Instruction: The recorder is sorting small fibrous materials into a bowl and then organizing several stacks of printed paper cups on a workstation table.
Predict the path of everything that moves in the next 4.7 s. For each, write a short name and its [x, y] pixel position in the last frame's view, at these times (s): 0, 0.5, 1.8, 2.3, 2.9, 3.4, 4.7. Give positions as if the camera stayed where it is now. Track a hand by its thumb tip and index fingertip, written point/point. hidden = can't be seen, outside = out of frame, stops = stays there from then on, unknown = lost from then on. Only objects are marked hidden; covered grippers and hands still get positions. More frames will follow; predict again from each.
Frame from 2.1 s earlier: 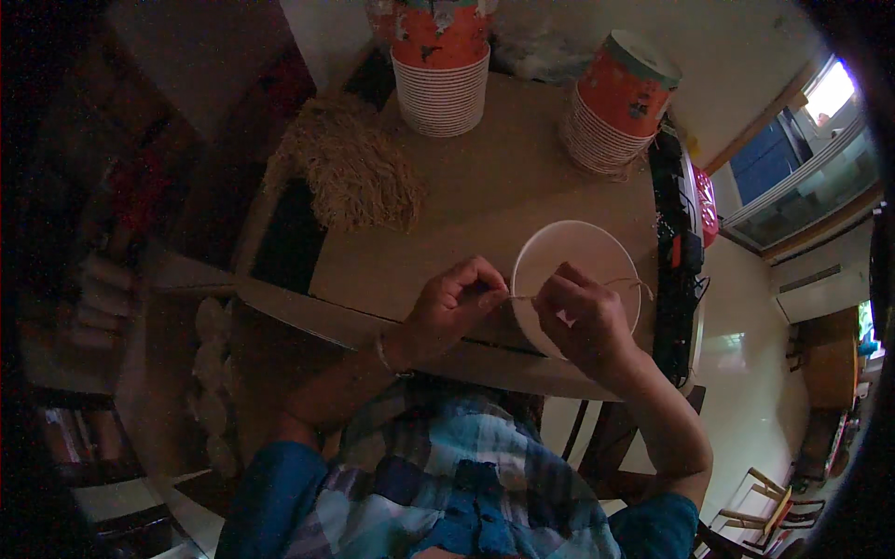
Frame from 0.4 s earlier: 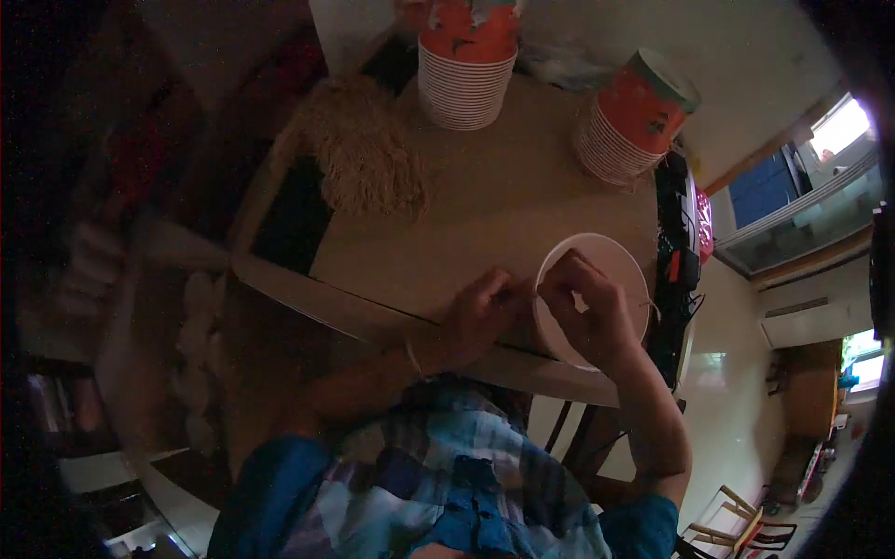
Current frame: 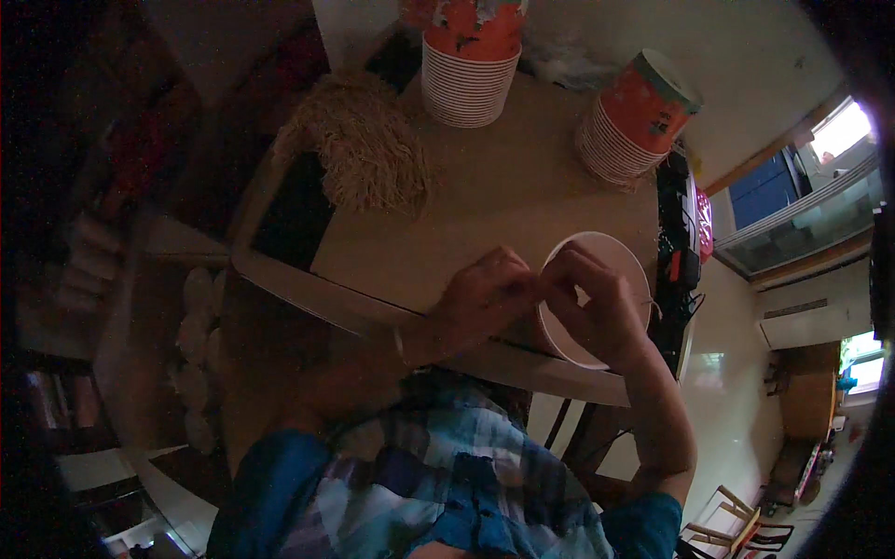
orange printed paper tub with white interior: [594, 298] [589, 299] [596, 299] [598, 297] [606, 286] [615, 282] [591, 289]
piece of tan twine: [587, 296] [551, 294] [553, 299] [552, 295] [550, 297] [631, 282] [586, 273]
left hand: [531, 297]/[532, 286] [525, 302]/[528, 297] [488, 275]/[492, 262] [530, 308]/[529, 299] [528, 300]/[528, 291] [536, 301]/[544, 281] [566, 254]/[570, 258]
right hand: [549, 287]/[551, 286] [567, 300]/[558, 269] [571, 291]/[565, 269] [574, 290]/[569, 273] [568, 299]/[566, 287] [545, 296]/[555, 274] [650, 277]/[645, 276]

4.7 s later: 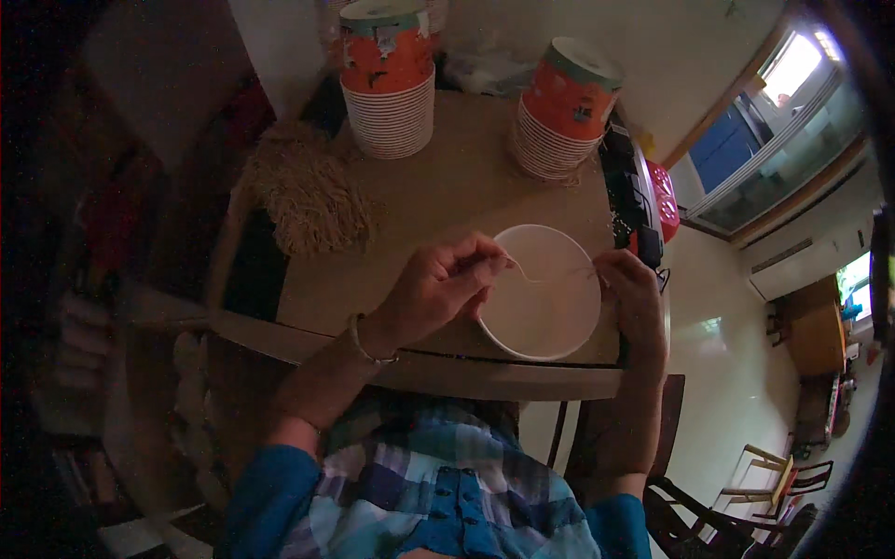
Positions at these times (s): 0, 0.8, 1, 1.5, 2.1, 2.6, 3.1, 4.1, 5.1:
piece of tan twine: [529, 278] [523, 268] [521, 267] [520, 266] [500, 236] [511, 249] [515, 251] [499, 232] [470, 271]
left hand: [495, 265]/[503, 268] [489, 245]/[501, 256] [486, 242]/[498, 257] [486, 247]/[498, 258] [470, 239]/[487, 252] [457, 237]/[475, 246] [463, 237]/[482, 246] [475, 228]/[490, 240] [480, 264]/[484, 256]
right hand: [603, 265]/[597, 266] [601, 273]/[597, 280] [600, 273]/[593, 280] [605, 277]/[603, 280] [596, 280]/[588, 286] [599, 286]/[592, 295] [594, 289]/[589, 295] [588, 271]/[588, 269] [596, 281]/[586, 283]

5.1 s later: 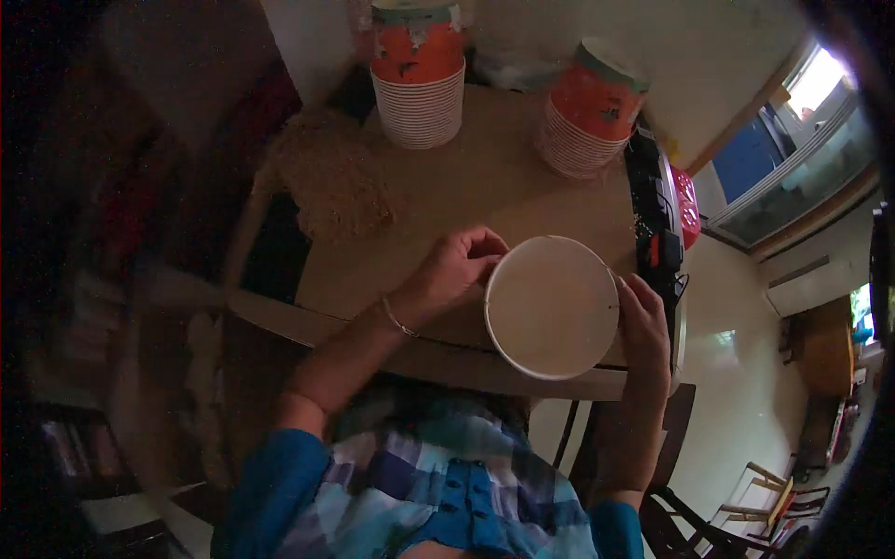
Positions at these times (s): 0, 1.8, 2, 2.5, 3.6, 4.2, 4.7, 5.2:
orange printed paper tub with white interior: [551, 306] [548, 311] [546, 323] [536, 339] [554, 247] [559, 226] [583, 202] [612, 165]
piece of tan twine: [492, 266] [491, 263] hidden hidden [564, 228] [575, 192] [592, 180] hidden
left hand: [503, 260]/[508, 252] [497, 268]/[501, 263] [490, 264]/[498, 270] [493, 317]/[498, 285] [504, 253]/[534, 219] [520, 228]/[543, 182] [513, 217]/[539, 171] [543, 196]/[563, 118]
right hand: [617, 283]/[607, 285] [619, 287]/[615, 277] [619, 296]/[609, 295] [596, 321]/[598, 316] [577, 300]/[610, 249] [605, 269]/[628, 231] [623, 254]/[639, 229] [669, 230]/[673, 211]

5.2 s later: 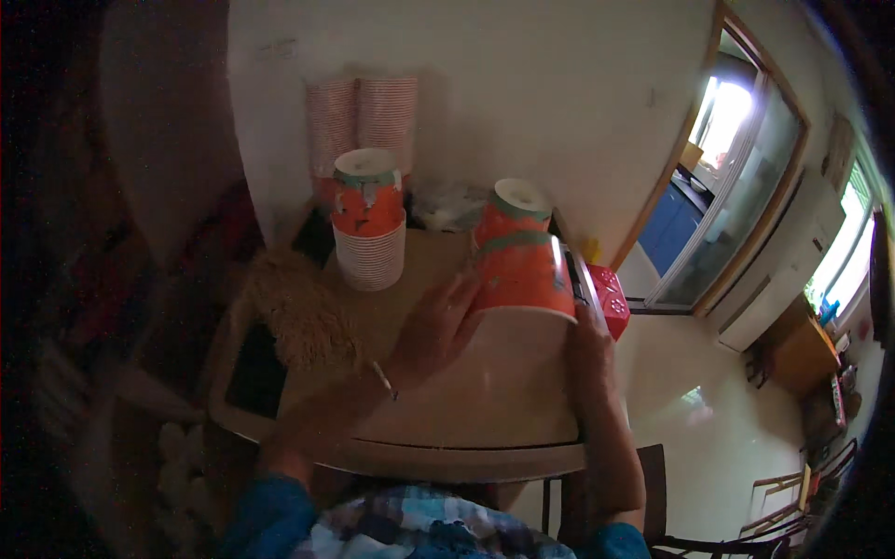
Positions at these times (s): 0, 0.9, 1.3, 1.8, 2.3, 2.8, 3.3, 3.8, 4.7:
orange printed paper tub with white interior: [523, 288] [557, 127] [543, 152] [536, 170] [532, 184] [530, 186] [524, 202] [522, 211] [515, 213]
left hand: [476, 319]/[482, 265] [515, 150]/[521, 120] [503, 174]/[508, 148] [493, 187]/[500, 158] [487, 204]/[493, 183] [489, 198]/[493, 189] [485, 211]/[489, 200] [478, 221]/[482, 209] [477, 225]/[483, 208]
right hand: [579, 323]/[580, 308] [594, 176]/[605, 148] [577, 199]/[583, 172] [566, 218]/[574, 191] [562, 228]/[568, 210] [567, 226]/[565, 219] [556, 235]/[555, 233] [555, 243]/[552, 240] [559, 243]/[556, 242]

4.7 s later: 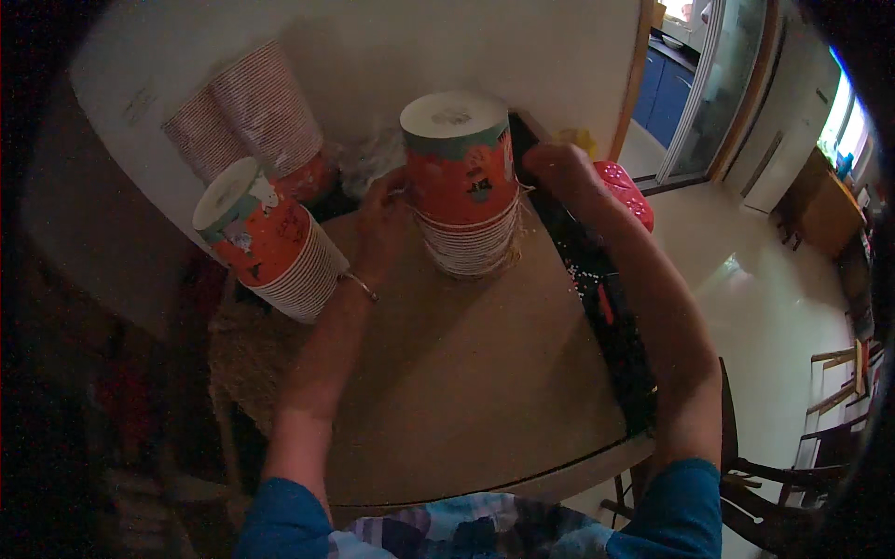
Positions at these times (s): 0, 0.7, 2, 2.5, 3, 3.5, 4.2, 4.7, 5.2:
piece of tan twine: [527, 187] hidden [516, 203] [521, 204] [512, 192] [528, 204] hidden hidden hidden
left hand: [411, 197]/[411, 170] [418, 192]/[414, 165] [412, 197]/[411, 170] [409, 198]/[410, 170] [407, 196]/[404, 169] [404, 192]/[404, 171] [407, 204]/[405, 182] [395, 197]/[393, 186] [410, 209]/[412, 203]
right hand: [535, 175]/[531, 173] [525, 183]/[525, 183] [519, 205]/[522, 202] [528, 199]/[529, 200] [532, 180]/[537, 167] [528, 195]/[528, 194] [526, 187]/[532, 183] [473, 134]/[483, 86] [454, 144]/[452, 108]

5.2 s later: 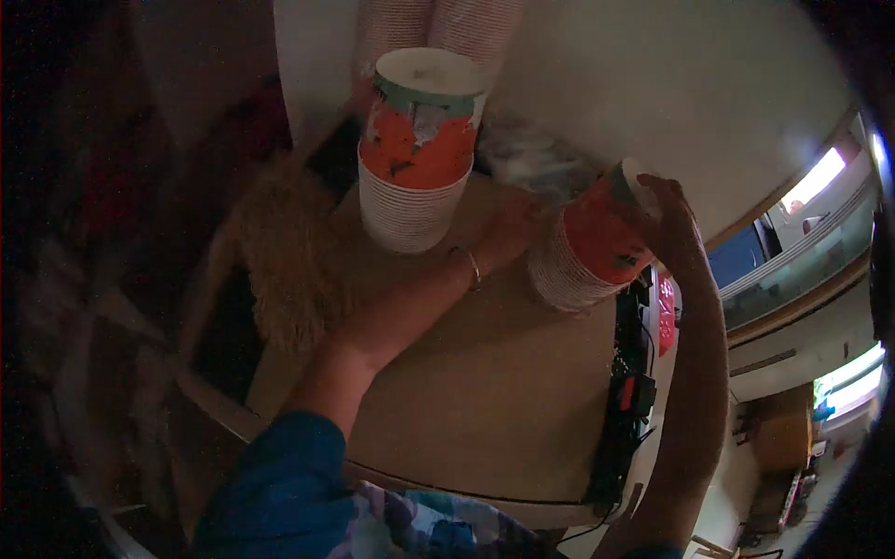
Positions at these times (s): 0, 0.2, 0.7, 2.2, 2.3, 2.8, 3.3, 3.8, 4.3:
orange printed paper tub with white interior: [614, 221] [612, 221] [620, 221] [612, 227] [600, 222] [619, 227] [630, 236] stops
left hand: [547, 216]/[545, 210] [551, 233]/[553, 228] [575, 254]/[578, 233] [557, 337]/[562, 327] [544, 333]/[548, 326] [503, 340]/[507, 332] [380, 280]/[379, 236] [425, 143]/[411, 90] [443, 156]/[407, 84]
right hand: [634, 209]/[647, 182] [628, 213]/[638, 181] [635, 226]/[627, 183] [612, 226]/[620, 186] [614, 225]/[620, 185] [620, 228]/[621, 188] [535, 253]/[501, 231] [491, 163]/[518, 131] [478, 150]/[499, 122]

